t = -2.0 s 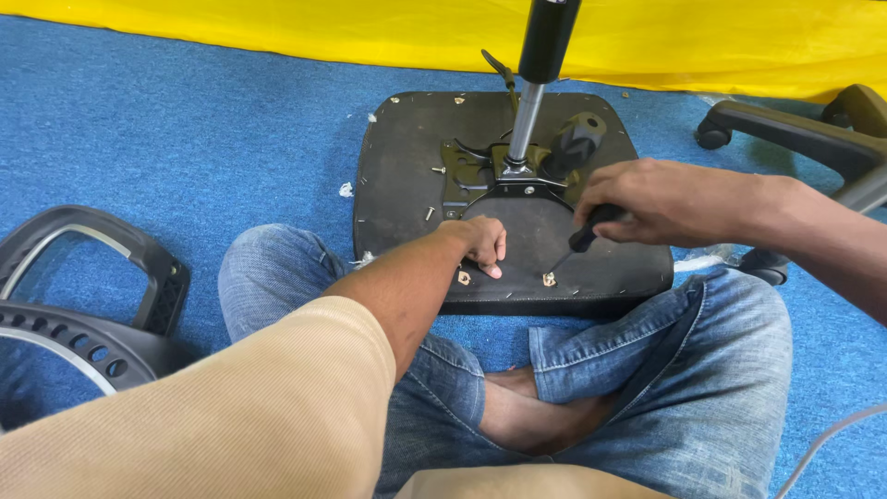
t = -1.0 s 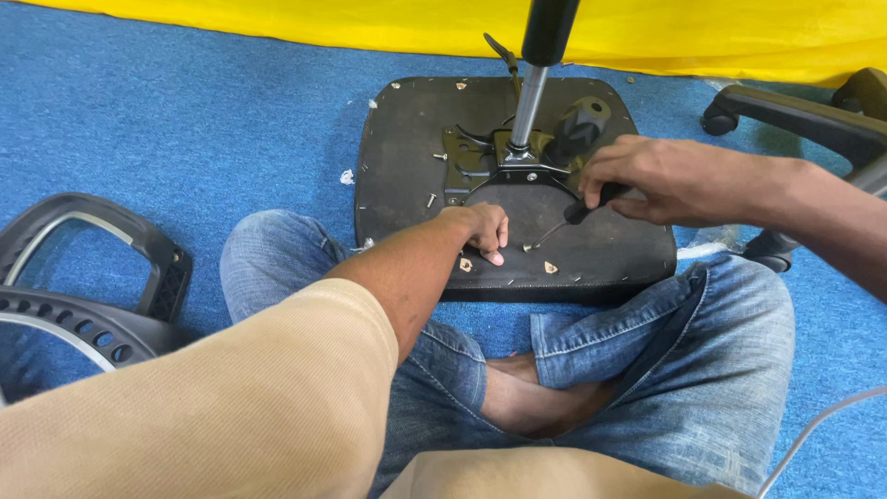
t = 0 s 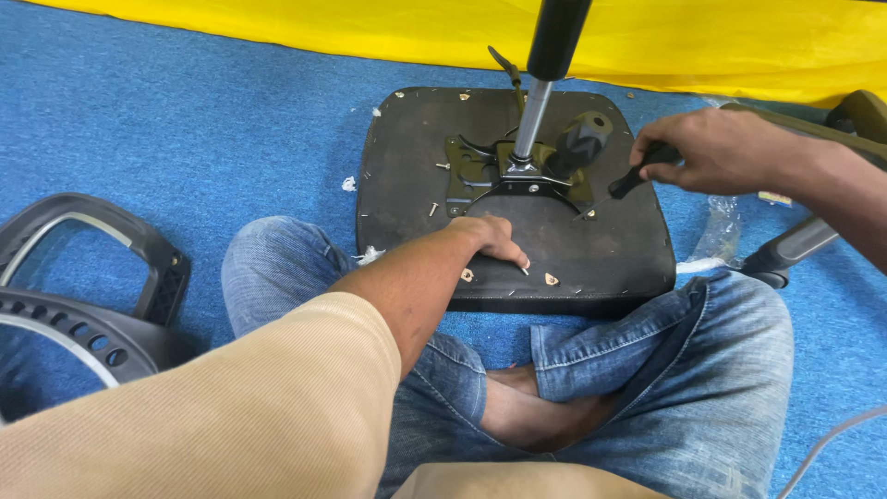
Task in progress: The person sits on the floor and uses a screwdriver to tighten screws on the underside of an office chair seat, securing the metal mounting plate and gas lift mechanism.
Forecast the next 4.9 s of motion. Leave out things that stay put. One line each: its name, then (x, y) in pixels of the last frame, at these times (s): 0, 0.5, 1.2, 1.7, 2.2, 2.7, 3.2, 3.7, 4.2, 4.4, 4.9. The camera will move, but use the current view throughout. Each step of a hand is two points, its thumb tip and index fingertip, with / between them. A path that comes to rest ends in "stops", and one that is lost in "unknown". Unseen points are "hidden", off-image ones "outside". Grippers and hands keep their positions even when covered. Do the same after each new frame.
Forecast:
black-handled screwdriver: (625, 184) (632, 173) (625, 173) (621, 178) (625, 177) (625, 179) (619, 179) (612, 174) stops
right hand: (652, 175)/(645, 160) (650, 157)/(652, 142) (639, 168)/(636, 152) (638, 171)/(633, 154) (640, 171)/(635, 153) (642, 174)/(637, 156) (631, 175)/(626, 166) (623, 170)/(605, 165) (632, 173)/(619, 165) (619, 170)/(611, 135) (610, 140)/(636, 149)

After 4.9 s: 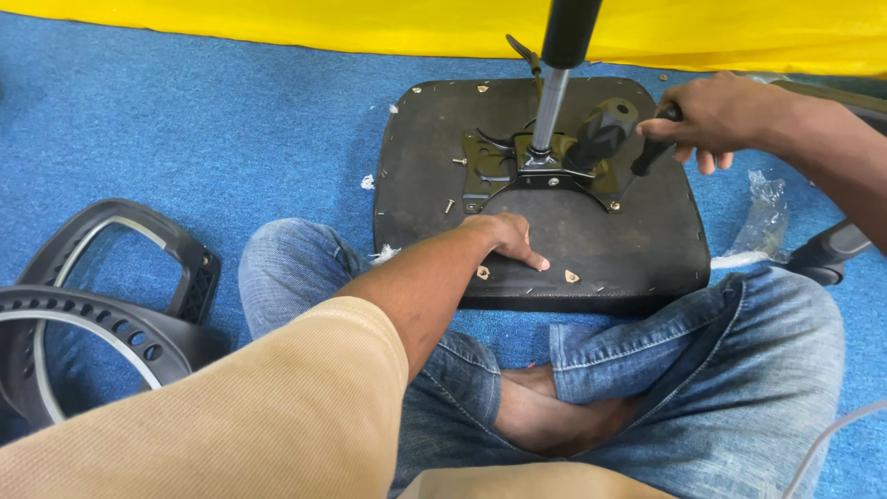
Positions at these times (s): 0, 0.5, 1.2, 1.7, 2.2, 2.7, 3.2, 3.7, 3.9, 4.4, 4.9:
black-handled screwdriver: (644, 162) (648, 154) (640, 166) (637, 172) (637, 179) (645, 178) (651, 173) stops
left hand: (545, 272)/(520, 256) (546, 275)/(519, 262) (522, 289)/(518, 254) stops
right hand: (641, 130)/(672, 138) (644, 131)/(674, 139) (640, 148)/(647, 145) (636, 165)/(643, 158) (652, 191)/(623, 173) (645, 151)/(675, 163) (656, 143)/(688, 156) (663, 167)/(691, 164) (671, 177)/(667, 157) (653, 168)/(668, 159) (660, 163)/(680, 158)

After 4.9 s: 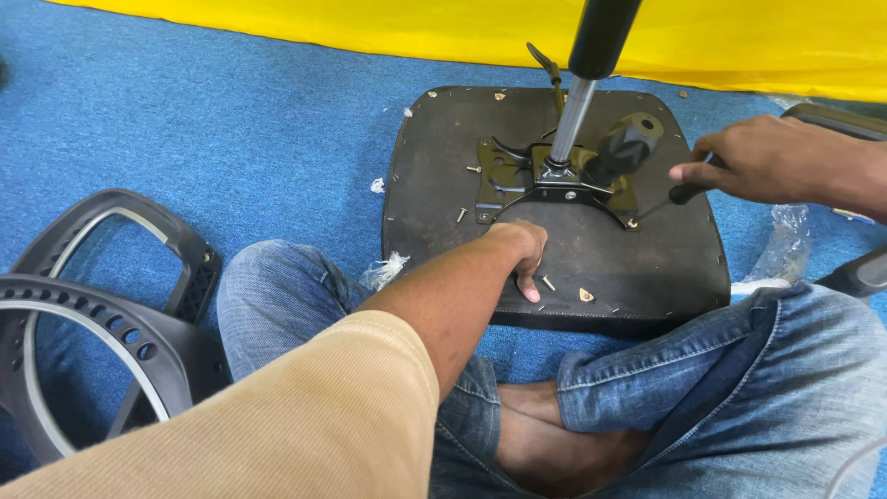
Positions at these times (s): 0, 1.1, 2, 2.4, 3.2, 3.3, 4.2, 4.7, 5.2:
right hand: (688, 178)/(709, 173) (711, 171)/(750, 193) (692, 177)/(732, 166) (700, 187)/(715, 175) (695, 182)/(714, 179) (695, 186)/(707, 180) (706, 182)/(717, 177) (705, 180)/(715, 176) (684, 187)/(693, 179)

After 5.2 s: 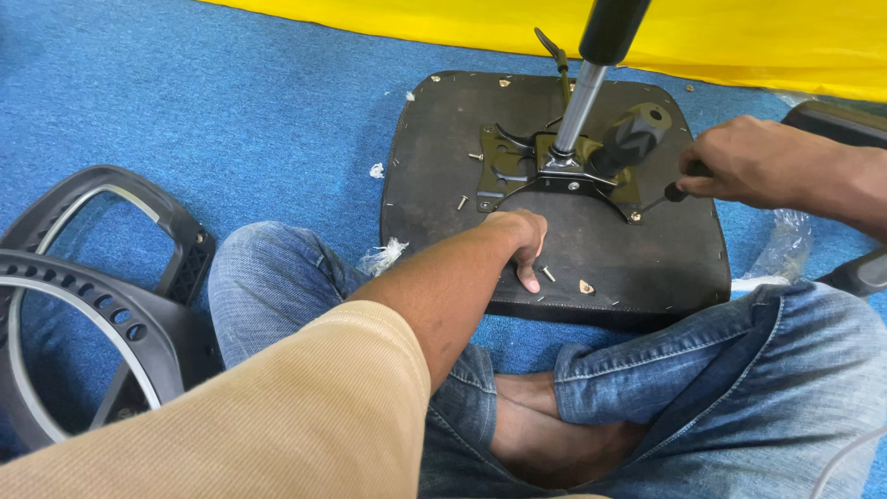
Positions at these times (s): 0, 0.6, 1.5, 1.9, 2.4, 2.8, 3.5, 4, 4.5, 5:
black-handled screwdriver: (676, 191) (689, 192) (685, 200) (693, 197) (679, 204) (693, 198) (686, 202) (702, 193) (698, 198) (696, 199)
right hand: (687, 186)/(696, 179) (695, 183)/(714, 178) (705, 212)/(689, 196) (691, 195)/(748, 208) (714, 205)/(715, 196) (702, 186)/(742, 194) (706, 219)/(707, 196) (730, 213)/(714, 186) (726, 212)/(713, 191) (716, 210)/(712, 188)

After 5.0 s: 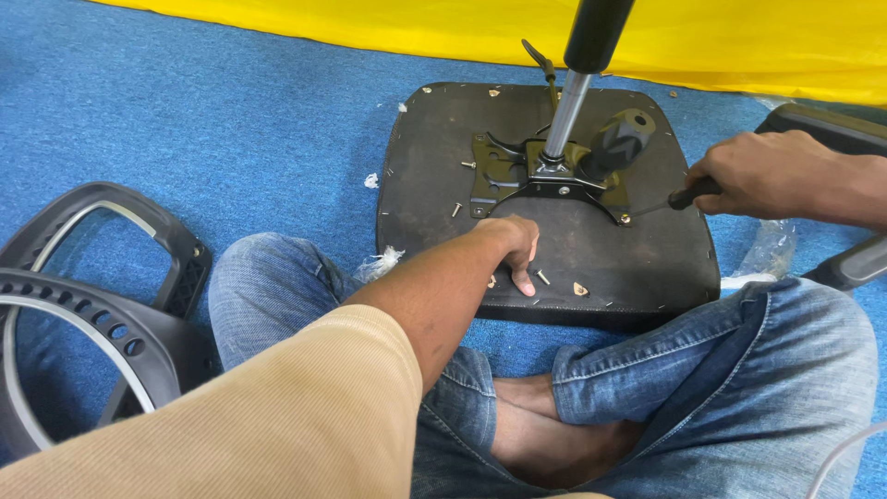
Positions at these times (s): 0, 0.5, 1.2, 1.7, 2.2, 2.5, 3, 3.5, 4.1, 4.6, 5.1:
black-handled screwdriver: (682, 198) (674, 195) (672, 191) (671, 186) (672, 193) (679, 198) (674, 197) (676, 195) (686, 198) (683, 195) (666, 190)
right hand: (702, 209)/(697, 187) (690, 205)/(683, 186) (664, 174)/(670, 166) (680, 186)/(698, 167) (683, 217)/(675, 155) (686, 196)/(725, 196) (683, 200)/(707, 172) (686, 196)/(701, 187) (689, 181)/(723, 202) (678, 187)/(723, 181) (671, 214)/(661, 162)

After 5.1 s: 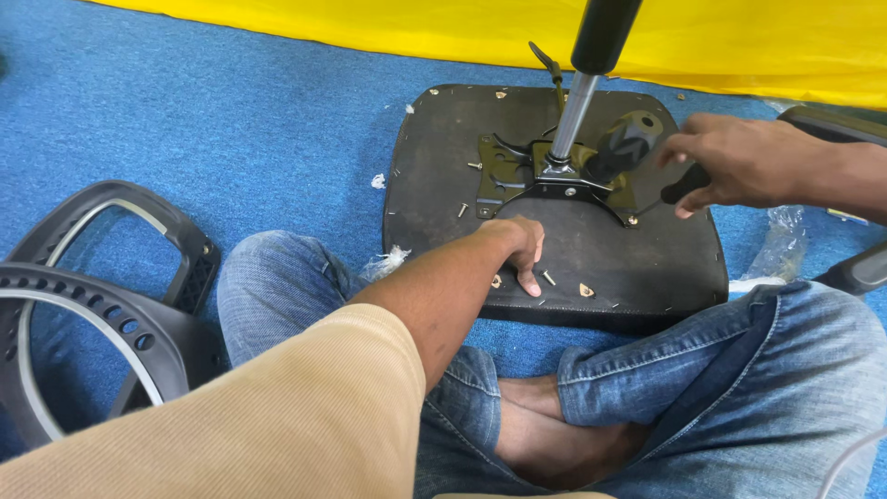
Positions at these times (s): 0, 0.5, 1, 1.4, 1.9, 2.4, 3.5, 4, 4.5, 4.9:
black-handled screwdriver: (674, 193) (676, 196) (687, 197) (687, 196) (684, 201) (693, 201) (702, 195) (699, 200) (706, 204) (690, 198)
right hand: (679, 217)/(669, 165) (700, 210)/(665, 180) (698, 180)/(718, 179) (706, 223)/(682, 150) (715, 219)/(681, 189) (720, 206)/(710, 186) (719, 178)/(739, 181) (710, 218)/(750, 199) (755, 221)/(737, 176) (721, 207)/(714, 177)

